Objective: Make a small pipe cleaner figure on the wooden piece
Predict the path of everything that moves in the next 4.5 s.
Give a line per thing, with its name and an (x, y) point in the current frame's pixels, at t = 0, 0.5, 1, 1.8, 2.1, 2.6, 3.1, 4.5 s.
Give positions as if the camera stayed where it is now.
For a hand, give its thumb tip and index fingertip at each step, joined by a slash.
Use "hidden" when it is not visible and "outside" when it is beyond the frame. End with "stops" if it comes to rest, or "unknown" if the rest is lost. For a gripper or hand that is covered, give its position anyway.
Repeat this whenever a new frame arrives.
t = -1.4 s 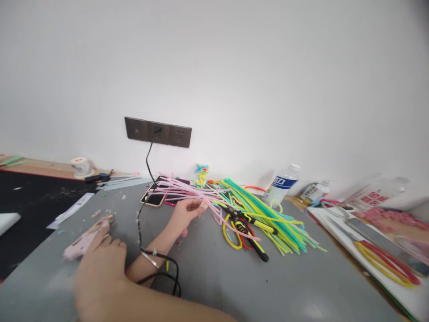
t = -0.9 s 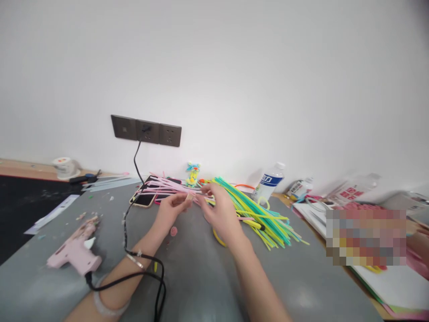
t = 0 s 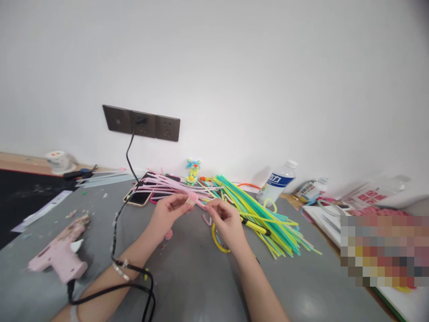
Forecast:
wooden piece with pink pipe cleaner coil: (192, 199) (195, 201) (196, 204) (197, 208) (198, 212) stops
left hand: (195, 204)/(192, 199) (196, 206)/(196, 200) (198, 208)/(199, 202) (198, 212)/(201, 210) (198, 216)/(202, 215) (198, 216)/(201, 217) stops
right hand: (206, 206)/(206, 213) (208, 205)/(210, 213) (209, 206)/(209, 212) (208, 209)/(207, 215) (207, 212)/(208, 219) stops

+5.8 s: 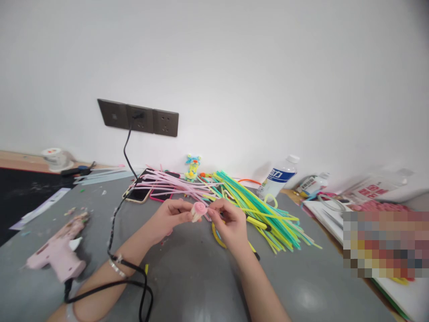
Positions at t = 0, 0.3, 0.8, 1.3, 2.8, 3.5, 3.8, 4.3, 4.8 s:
wooden piece with pink pipe cleaner coil: (198, 210) (196, 203) (194, 202) (196, 199) (201, 221) (196, 207) (193, 201) (193, 197) (197, 201)
left hand: (198, 215)/(199, 216) (196, 209)/(198, 206) (198, 209)/(196, 199) (198, 206)/(199, 204) (197, 222)/(206, 224) (189, 208)/(198, 205) (187, 203)/(195, 198) (187, 200)/(193, 195) (192, 202)/(199, 198)

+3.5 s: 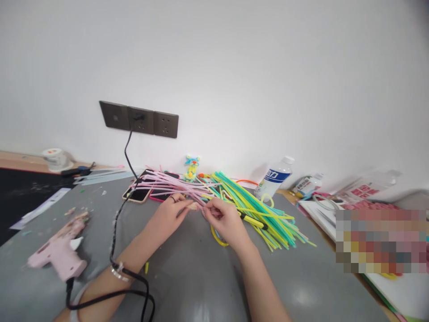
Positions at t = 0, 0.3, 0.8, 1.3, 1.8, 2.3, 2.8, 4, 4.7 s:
wooden piece with pink pipe cleaner coil: (195, 206) (192, 201) (193, 196) (196, 200) (200, 209) (201, 218) (196, 206) stops
left hand: (189, 208)/(198, 205) (186, 202)/(195, 197) (187, 199)/(192, 194) (192, 201)/(198, 197) (196, 209)/(203, 208) (197, 219)/(204, 221) (191, 208)/(197, 207) (199, 206)/(197, 208) (202, 212)/(195, 212)
right hand: (206, 209)/(207, 215) (203, 210)/(200, 213) (201, 208)/(199, 213) (200, 208)/(201, 215) (207, 207)/(208, 209) (206, 208)/(206, 210) (203, 206)/(200, 210) (203, 204)/(206, 209) (204, 203)/(205, 208)

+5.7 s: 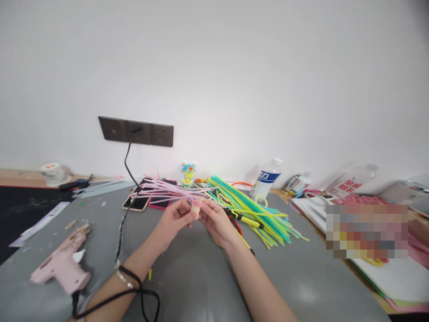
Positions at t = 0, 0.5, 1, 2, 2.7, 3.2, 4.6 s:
wooden piece with pink pipe cleaner coil: (196, 207) (198, 209) (198, 228) (200, 207) (194, 207) (196, 210) (198, 216)
left hand: (198, 213)/(190, 217) (199, 213)/(192, 217) (199, 233)/(201, 232) (199, 212)/(198, 211) (197, 216)/(192, 206) (200, 216)/(197, 206) (203, 221)/(205, 220)
right hand: (201, 205)/(202, 210) (201, 206)/(202, 210) (200, 225)/(202, 225) (198, 210)/(199, 210) (196, 209)/(200, 213) (202, 207)/(203, 210) (198, 214)/(198, 212)

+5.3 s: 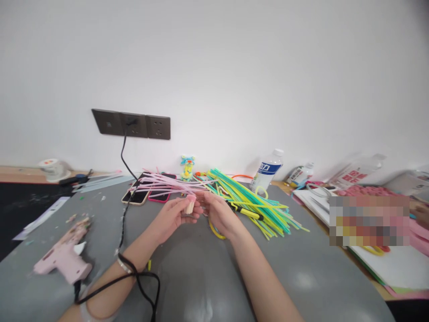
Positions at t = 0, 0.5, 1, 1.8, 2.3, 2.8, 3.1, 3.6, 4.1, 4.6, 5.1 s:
left hand: (193, 198)/(200, 206) (195, 204)/(201, 208) (197, 206)/(203, 207) (195, 205)/(189, 206) (193, 205)/(186, 206) (194, 203)/(188, 199) (194, 202)/(188, 199) (191, 199)/(191, 198) (193, 202)/(190, 198) (193, 204)/(185, 202) (192, 200)/(186, 198)
right hand: (204, 194)/(194, 194) (195, 204)/(191, 200) (197, 202)/(191, 199) (194, 203)/(198, 203) (193, 202)/(195, 203) (200, 195)/(198, 200) (198, 196)/(199, 203) (197, 198)/(201, 202) (199, 196)/(202, 200) (194, 200)/(191, 198) (200, 196)/(195, 193)

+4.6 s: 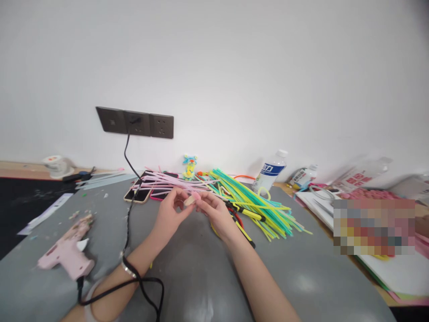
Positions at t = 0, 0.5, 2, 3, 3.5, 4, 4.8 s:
wooden piece with pink pipe cleaner coil: (192, 199) (198, 198) (200, 202) (193, 195) (188, 197) (197, 204) (200, 202)
left hand: (195, 203)/(187, 202) (194, 199)/(189, 198) (201, 208)/(199, 204) (195, 200)/(193, 201) (187, 200)/(186, 200) (191, 206)/(198, 209) (198, 207)/(195, 203)
right hand: (197, 200)/(194, 197) (203, 195)/(198, 192) (201, 206)/(198, 198) (203, 206)/(204, 209) (195, 207)/(197, 208) (208, 195)/(209, 205) (217, 188)/(219, 202)

